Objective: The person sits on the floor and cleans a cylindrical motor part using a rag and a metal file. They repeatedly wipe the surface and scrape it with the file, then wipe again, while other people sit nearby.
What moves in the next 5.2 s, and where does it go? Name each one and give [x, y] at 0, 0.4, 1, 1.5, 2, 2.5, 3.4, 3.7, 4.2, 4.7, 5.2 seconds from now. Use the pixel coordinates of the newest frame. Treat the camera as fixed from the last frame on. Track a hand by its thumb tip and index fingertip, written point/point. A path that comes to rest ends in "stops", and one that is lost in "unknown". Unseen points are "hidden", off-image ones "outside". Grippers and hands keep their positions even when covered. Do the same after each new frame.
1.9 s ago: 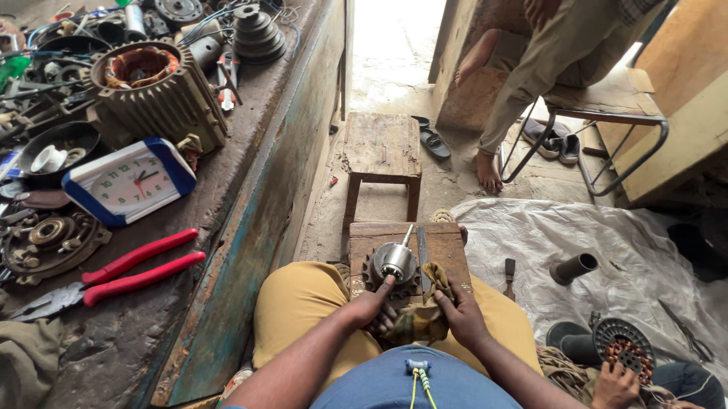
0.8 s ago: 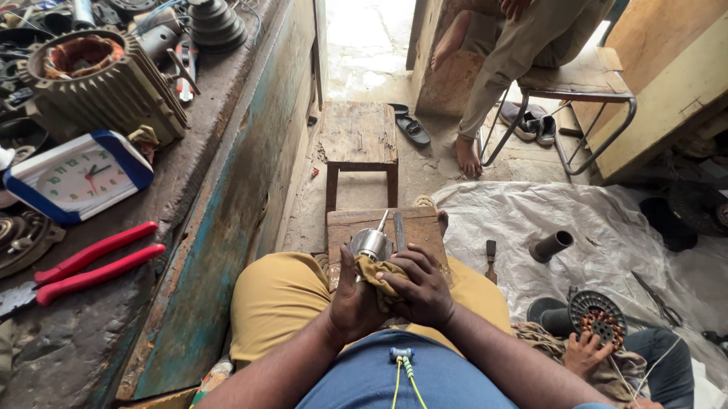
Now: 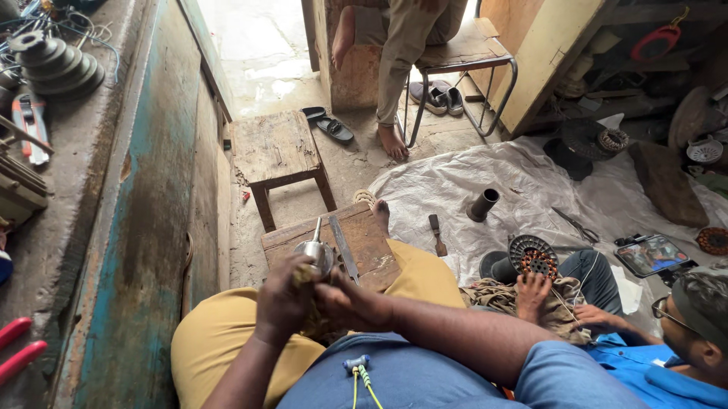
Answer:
dirty yellow rag: [309, 284] [276, 300] [311, 315] [315, 315] [315, 314] [326, 309] stops
flat metal file: [344, 248] [344, 248] [344, 248] [334, 233] [356, 244] [336, 235] [295, 230] [284, 221] [291, 225] [289, 229] [286, 231]
left hand: [313, 274]/[308, 257] [258, 263]/[262, 267] [322, 278]/[317, 295] [324, 275]/[312, 278] [321, 274]/[316, 279] [315, 259]/[327, 281] [319, 255]/[327, 280] [318, 257]/[330, 286] [318, 253]/[329, 280] stops
right hand: [337, 268]/[288, 292] [354, 249]/[339, 252] [347, 272]/[351, 247] [351, 267]/[353, 238] [370, 258]/[369, 256] [366, 256]/[368, 253] [343, 257]/[317, 235] [330, 247]/[307, 226] [339, 251]/[313, 230] [341, 256]/[315, 234] [335, 258]/[311, 238]

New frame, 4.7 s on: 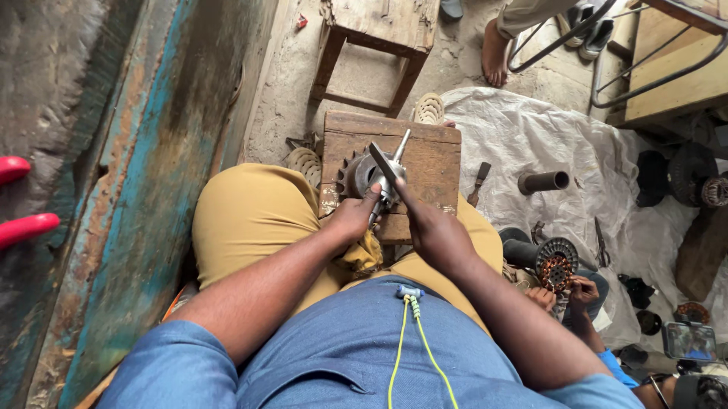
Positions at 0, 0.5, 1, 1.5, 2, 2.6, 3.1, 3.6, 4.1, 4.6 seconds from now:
flat metal file: [387, 169] [381, 169] [386, 150] [380, 144] [392, 149] [393, 159] [387, 150] [387, 153] [401, 174] [384, 181]
right hand: [413, 216]/[399, 176] [405, 215]/[391, 177] [408, 200]/[398, 160] [404, 193]/[393, 152] [406, 196]/[405, 152] [406, 208]/[406, 165] [403, 199]/[401, 153] [400, 202]/[401, 158] [413, 219]/[413, 176] [407, 226]/[398, 183]

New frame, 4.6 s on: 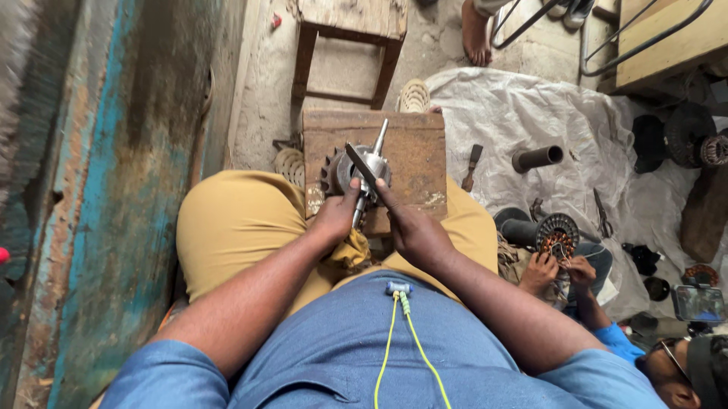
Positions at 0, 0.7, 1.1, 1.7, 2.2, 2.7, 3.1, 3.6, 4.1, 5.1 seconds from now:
flat metal file: [365, 172] [366, 150] [364, 151] [371, 176] [392, 172] [426, 183] [418, 191] [398, 197] [366, 145] [411, 170]
right hand: [392, 215]/[379, 172] [393, 199]/[380, 158] [390, 196]/[378, 156] [397, 224]/[385, 179] [409, 224]/[406, 183] [429, 218]/[439, 183] [423, 227]/[430, 193] [412, 236]/[413, 196] [392, 191]/[380, 151] [413, 197]/[419, 166]

